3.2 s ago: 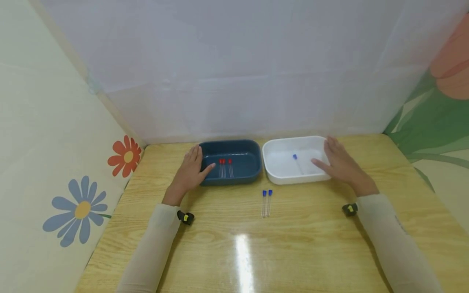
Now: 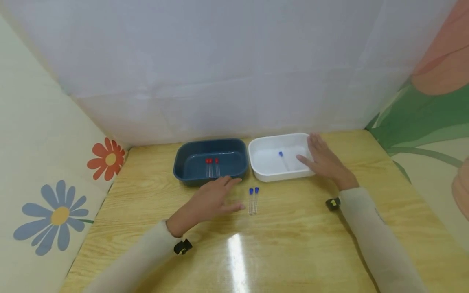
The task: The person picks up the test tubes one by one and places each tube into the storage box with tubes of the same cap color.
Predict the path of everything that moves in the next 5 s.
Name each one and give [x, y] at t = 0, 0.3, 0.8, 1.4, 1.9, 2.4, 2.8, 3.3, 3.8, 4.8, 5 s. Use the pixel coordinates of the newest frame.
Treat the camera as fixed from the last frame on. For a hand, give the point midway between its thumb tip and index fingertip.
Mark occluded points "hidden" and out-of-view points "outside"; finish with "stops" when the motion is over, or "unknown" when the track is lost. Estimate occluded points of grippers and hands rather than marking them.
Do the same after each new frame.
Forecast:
clear test tube with blue cap: [251, 201] [251, 201] [251, 201] [251, 202] [251, 202] [250, 202] [252, 201] [258, 195] [262, 185] [275, 167] hidden
left hand: [235, 193] [238, 197] [244, 200] [245, 202] [245, 201] [244, 202] [245, 201] [251, 194] [256, 185] [268, 166] unknown

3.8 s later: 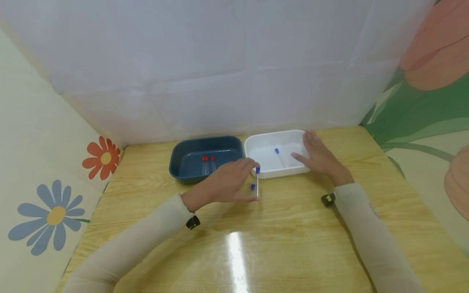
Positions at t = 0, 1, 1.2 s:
clear test tube with blue cap: [258, 182] [270, 164] hidden
left hand: [252, 183] [264, 163] unknown

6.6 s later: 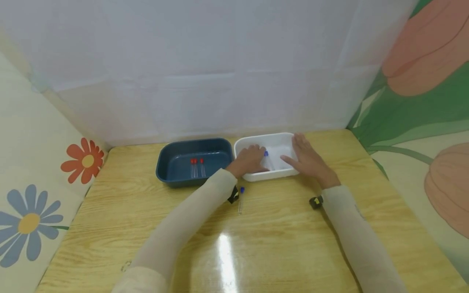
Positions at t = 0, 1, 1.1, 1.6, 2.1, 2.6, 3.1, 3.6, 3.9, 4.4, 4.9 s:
left hand: [260, 162] [260, 161] [260, 161] [258, 157] [257, 155] [255, 159] [252, 161] [247, 167] [245, 172] [241, 178] [236, 186]

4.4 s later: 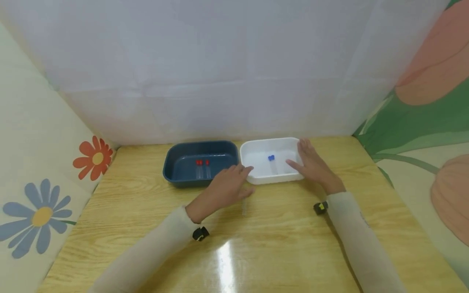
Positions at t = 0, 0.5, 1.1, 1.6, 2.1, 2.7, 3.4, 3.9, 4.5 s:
clear test tube with blue cap: [245, 204] [245, 204] [245, 204] [245, 204] [245, 203] [245, 203] [246, 199] [247, 194] [250, 184]
left hand: [245, 180] [240, 188] [237, 202] [238, 204] [238, 204] [238, 204] [238, 197] [240, 192] [242, 184]

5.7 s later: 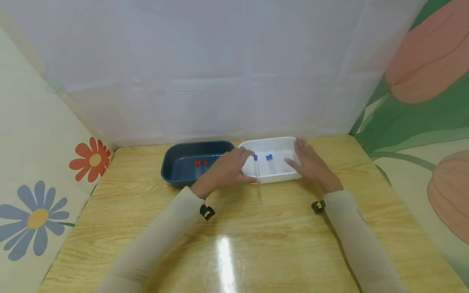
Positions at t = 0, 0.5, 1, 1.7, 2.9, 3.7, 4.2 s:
clear test tube with blue cap: [257, 168] [259, 161] [262, 159] [265, 160] [266, 163] stops
left hand: [249, 168] [251, 161] [254, 158] [258, 160] [258, 165] stops

